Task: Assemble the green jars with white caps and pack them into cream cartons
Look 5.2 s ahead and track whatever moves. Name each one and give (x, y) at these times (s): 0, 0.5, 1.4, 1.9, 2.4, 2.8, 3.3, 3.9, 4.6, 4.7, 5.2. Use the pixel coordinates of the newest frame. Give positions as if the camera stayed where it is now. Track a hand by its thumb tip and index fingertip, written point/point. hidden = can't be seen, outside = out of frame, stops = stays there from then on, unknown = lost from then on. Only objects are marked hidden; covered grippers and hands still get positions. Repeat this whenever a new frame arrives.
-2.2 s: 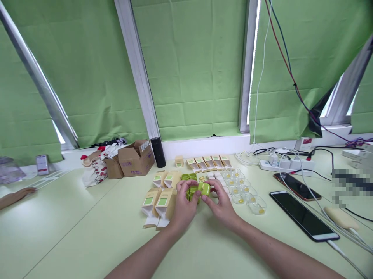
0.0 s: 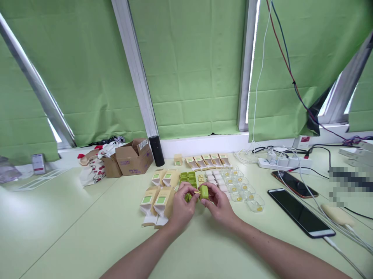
left hand: (198, 192)/(197, 196) (198, 193)/(197, 196) (203, 193)/(199, 181) (201, 195)/(202, 183) (201, 198)/(204, 187) (201, 198)/(205, 187) (200, 197)/(205, 186) (199, 196)/(204, 184) stops
right hand: (201, 199)/(201, 187) (201, 200)/(200, 187) (205, 195)/(203, 179) (209, 195)/(203, 183) (210, 191)/(203, 191) (210, 191)/(204, 193) (211, 191)/(206, 195) stops

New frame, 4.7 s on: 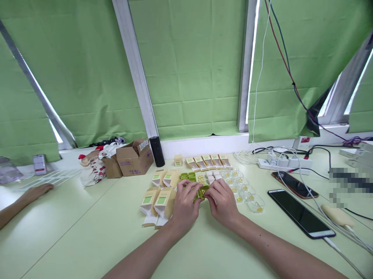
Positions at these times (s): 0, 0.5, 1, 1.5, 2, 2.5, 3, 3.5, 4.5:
green square lid: (202, 191) (202, 191) (194, 183) (193, 182) (192, 181) (191, 180) (188, 179) (188, 180) (193, 204)
left hand: (198, 195)/(204, 184) (198, 195)/(204, 184) (192, 189)/(193, 178) (192, 188)/(190, 176) (192, 186)/(188, 176) (192, 185)/(188, 177) (187, 179)/(186, 184) (185, 180)/(184, 185) (191, 210)/(189, 222)
right hand: (210, 192)/(206, 198) (210, 192)/(206, 198) (208, 193)/(204, 198) (209, 195)/(207, 197) (210, 196)/(208, 196) (209, 195)/(208, 196) (203, 207)/(203, 210) (202, 224)/(202, 226) (199, 229)/(206, 233)

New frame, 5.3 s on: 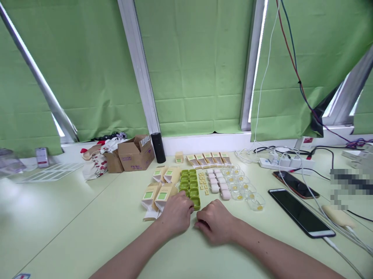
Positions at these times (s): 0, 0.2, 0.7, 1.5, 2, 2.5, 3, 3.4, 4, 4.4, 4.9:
cream carton with green label: (180, 157) (180, 157) (180, 157) (180, 156) (180, 157) (183, 144) (220, 208) stops
left hand: (189, 209)/(189, 218) (190, 207)/(190, 213) (184, 178)/(186, 181) (185, 161)/(182, 155) (184, 161)/(181, 157) (183, 150)/(185, 143) (209, 220)/(222, 213) (214, 218)/(217, 198) (205, 205)/(208, 192) (221, 217)/(214, 194) (208, 211)/(209, 192)
right hand: (199, 226)/(207, 228) (199, 226)/(206, 228) (200, 227)/(206, 228) (200, 227)/(206, 227) (200, 226)/(206, 227) (209, 194)/(212, 202) (225, 179)/(224, 184) (221, 186)/(216, 188) stops

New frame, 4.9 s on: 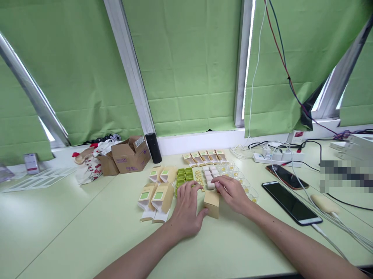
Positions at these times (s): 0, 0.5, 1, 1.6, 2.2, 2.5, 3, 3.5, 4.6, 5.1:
cream carton with green label: (212, 204) (213, 202) (213, 201) (204, 188) (202, 189) (202, 190) (203, 191) (202, 193) (198, 190) (196, 190)
left hand: (203, 208)/(203, 189) (216, 216)/(205, 196) (213, 211)/(206, 199) (198, 197)/(201, 188) (197, 196)/(206, 190) (198, 198)/(206, 191) (197, 201)/(202, 186) (198, 200)/(201, 185) (196, 197)/(197, 178) (194, 199)/(194, 179)
right hand: (216, 183)/(212, 186) (219, 179)/(217, 186) (220, 179)/(216, 182) (212, 196)/(208, 178) (210, 200)/(204, 180) (212, 201)/(203, 180) (214, 200)/(205, 180) (210, 197)/(203, 183) (217, 192)/(205, 189) (212, 198)/(209, 200)

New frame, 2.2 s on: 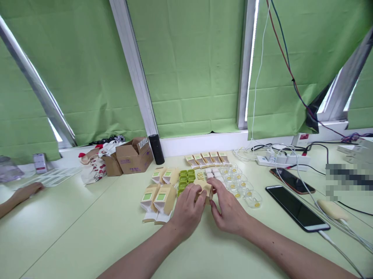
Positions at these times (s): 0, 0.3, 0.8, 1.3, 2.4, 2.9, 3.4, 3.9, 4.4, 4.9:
clear jar with green lid: hidden hidden hidden hidden (202, 190) (202, 191) (203, 191) (207, 192) (210, 190) (211, 214)
left hand: (200, 199)/(209, 193) (201, 200)/(209, 194) (199, 203)/(205, 189) (201, 202)/(204, 188) (199, 200)/(200, 181) (197, 201)/(197, 181) (198, 200)/(201, 184) (200, 202)/(205, 185) (198, 199)/(201, 183) (197, 198)/(206, 185)
right hand: (213, 203)/(207, 183) (214, 204)/(206, 183) (217, 203)/(208, 183) (212, 200)/(206, 186) (220, 195)/(208, 192) (215, 201)/(212, 203) (213, 198)/(207, 190) (212, 192)/(212, 196) (215, 185)/(217, 190) (207, 202)/(213, 203)

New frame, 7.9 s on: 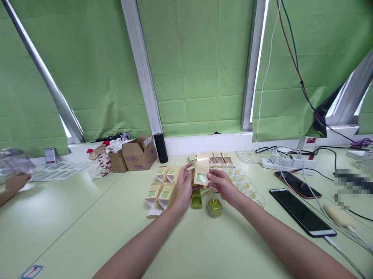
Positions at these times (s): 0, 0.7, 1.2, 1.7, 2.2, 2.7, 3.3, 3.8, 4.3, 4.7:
left hand: (194, 169)/(193, 165) (202, 185)/(198, 173) (202, 185)/(198, 173) (202, 184)/(197, 172) (201, 185)/(198, 173) (201, 187)/(198, 174) (202, 184)/(199, 172) (204, 188)/(200, 171) (200, 182)/(196, 172) (200, 183)/(198, 173)

